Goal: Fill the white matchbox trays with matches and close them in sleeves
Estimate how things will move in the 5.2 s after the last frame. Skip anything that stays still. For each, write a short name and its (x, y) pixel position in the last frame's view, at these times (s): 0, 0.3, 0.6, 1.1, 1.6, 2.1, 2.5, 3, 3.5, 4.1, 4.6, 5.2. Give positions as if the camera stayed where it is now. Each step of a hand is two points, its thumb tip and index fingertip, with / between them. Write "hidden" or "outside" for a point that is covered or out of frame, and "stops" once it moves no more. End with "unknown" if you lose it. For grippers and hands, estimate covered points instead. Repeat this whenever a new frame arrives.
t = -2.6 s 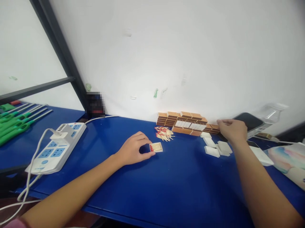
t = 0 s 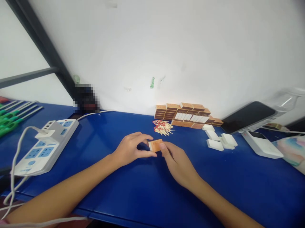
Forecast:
orange matchbox sleeve: (156, 146) (155, 129) (162, 106) stops
white matchbox tray: (213, 135) (213, 135) (213, 135) (204, 132) (195, 129) (150, 151) (148, 151) stops
small bunch of red-tipped matches: hidden hidden hidden hidden hidden hidden (159, 131) (164, 136) (154, 143) (149, 150) stops
left hand: (156, 158)/(154, 140) (153, 134)/(152, 127) (160, 110)/(158, 105) (160, 108)/(158, 102) (148, 146)/(149, 141) (149, 159)/(149, 148) (148, 158)/(148, 147) (146, 156)/(148, 147) stops
right hand: (161, 144)/(156, 152) (172, 135)/(171, 146) (179, 130)/(183, 143) (190, 129)/(192, 135) (194, 135)/(194, 137) (161, 135)/(164, 137) (159, 132)/(164, 136) (167, 137)/(170, 140) (156, 144)/(159, 147) (155, 149)/(156, 152) (151, 149)/(153, 150) (161, 138)/(166, 138)

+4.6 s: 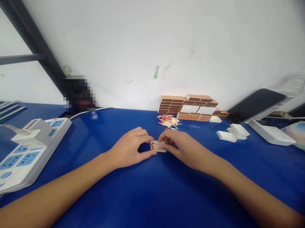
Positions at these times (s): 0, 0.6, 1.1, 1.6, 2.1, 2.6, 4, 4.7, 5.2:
white matchbox tray: (158, 146) (157, 146) (157, 145) (156, 146) (156, 146) (155, 146) (153, 143) stops
small bunch of red-tipped matches: hidden (170, 130) (169, 131) (158, 144) (157, 145) (157, 146) hidden hidden hidden
red-tipped match: hidden hidden hidden hidden hidden hidden hidden (172, 128) (162, 134)
left hand: (157, 152)/(155, 144) (157, 152)/(156, 142) (157, 152)/(155, 143) (158, 152)/(155, 144) (157, 151)/(154, 143) (157, 151)/(155, 143) (155, 149)/(154, 140) (155, 146)/(153, 137) (155, 148)/(153, 140)
right hand: (161, 144)/(162, 145) (168, 132)/(173, 132) (168, 131)/(176, 135) (162, 142)/(164, 145) (163, 144)/(163, 146) (164, 142)/(165, 145) (171, 132)/(174, 135) (175, 127)/(177, 127) (166, 133)/(168, 136)

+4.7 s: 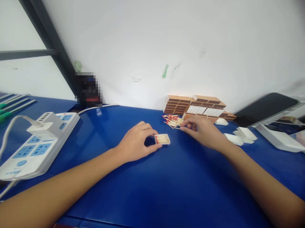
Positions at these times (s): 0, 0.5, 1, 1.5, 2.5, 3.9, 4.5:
red-tipped match: (178, 128) (168, 133) hidden hidden hidden hidden hidden
small bunch of red-tipped matches: hidden hidden (171, 126) (169, 126) (161, 139) hidden hidden
right hand: (181, 127)/(183, 128) (172, 132)/(175, 136) (170, 128)/(173, 127) (173, 126)/(176, 129) (166, 139)/(164, 140) (181, 128)/(182, 130) (177, 125)/(180, 130)

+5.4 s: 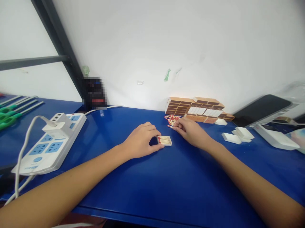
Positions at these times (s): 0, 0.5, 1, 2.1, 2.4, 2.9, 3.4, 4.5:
red-tipped match: (172, 127) (177, 138) (180, 145) hidden hidden hidden hidden hidden
red-tipped match: hidden hidden (173, 129) (172, 130) (163, 137) hidden hidden hidden
red-tipped match: hidden hidden hidden hidden hidden (184, 127) (165, 137) hidden
right hand: (174, 127)/(177, 129) (177, 129)/(179, 133) (175, 139)/(176, 140) (174, 129)/(178, 133) (170, 134)/(172, 137) (185, 127)/(188, 130) (169, 135)/(172, 138) (168, 136)/(170, 139)

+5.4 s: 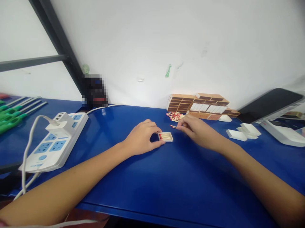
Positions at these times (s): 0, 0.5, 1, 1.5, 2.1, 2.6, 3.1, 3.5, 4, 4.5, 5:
small bunch of red-tipped matches: (174, 127) (175, 128) (166, 132) hidden hidden hidden hidden hidden hidden hidden hidden
small bunch of red-tipped matches: hidden hidden hidden hidden (177, 120) (174, 121) (165, 135) (166, 137) hidden hidden hidden
right hand: (177, 127)/(179, 131) (178, 128)/(180, 129) (173, 132)/(174, 135) (184, 123)/(184, 126) (181, 121)/(181, 123) (176, 121)/(178, 124) (171, 130)/(171, 133) (169, 135)/(169, 137) (166, 138)/(164, 140) (167, 137)/(167, 140) (187, 124)/(190, 127)

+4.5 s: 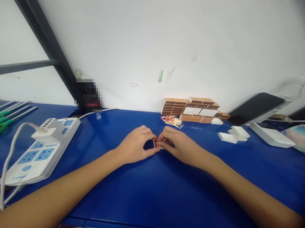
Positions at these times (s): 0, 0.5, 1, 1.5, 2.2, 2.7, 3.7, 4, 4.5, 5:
white matchbox tray: (159, 144) (161, 141) (159, 143) (160, 143) (161, 144) (161, 143) (163, 144) (161, 142) (166, 138) (168, 132)
orange matchbox sleeve: (222, 114) (222, 114) (222, 114) (222, 114) (221, 115) (220, 115) (161, 134) (150, 129) (153, 133) (155, 131)
red-tipped match: hidden (179, 127) (159, 139) (160, 140) hidden hidden hidden hidden hidden hidden
left hand: (161, 149)/(158, 143) (160, 148)/(158, 140) (160, 148)/(157, 142) (160, 149)/(158, 141) (160, 150)/(157, 142) (160, 149)/(156, 142) (160, 143)/(160, 129) (149, 134)/(152, 128) (150, 139)/(152, 130) (152, 138)/(153, 129)
right hand: (160, 141)/(160, 144) (181, 127)/(184, 130) (161, 140)/(162, 142) (164, 140)/(165, 143) (205, 113)/(207, 116) (218, 111)/(221, 116) (166, 130)/(169, 140) (162, 149)/(163, 139) (168, 142)/(165, 136) (168, 135)/(167, 128)

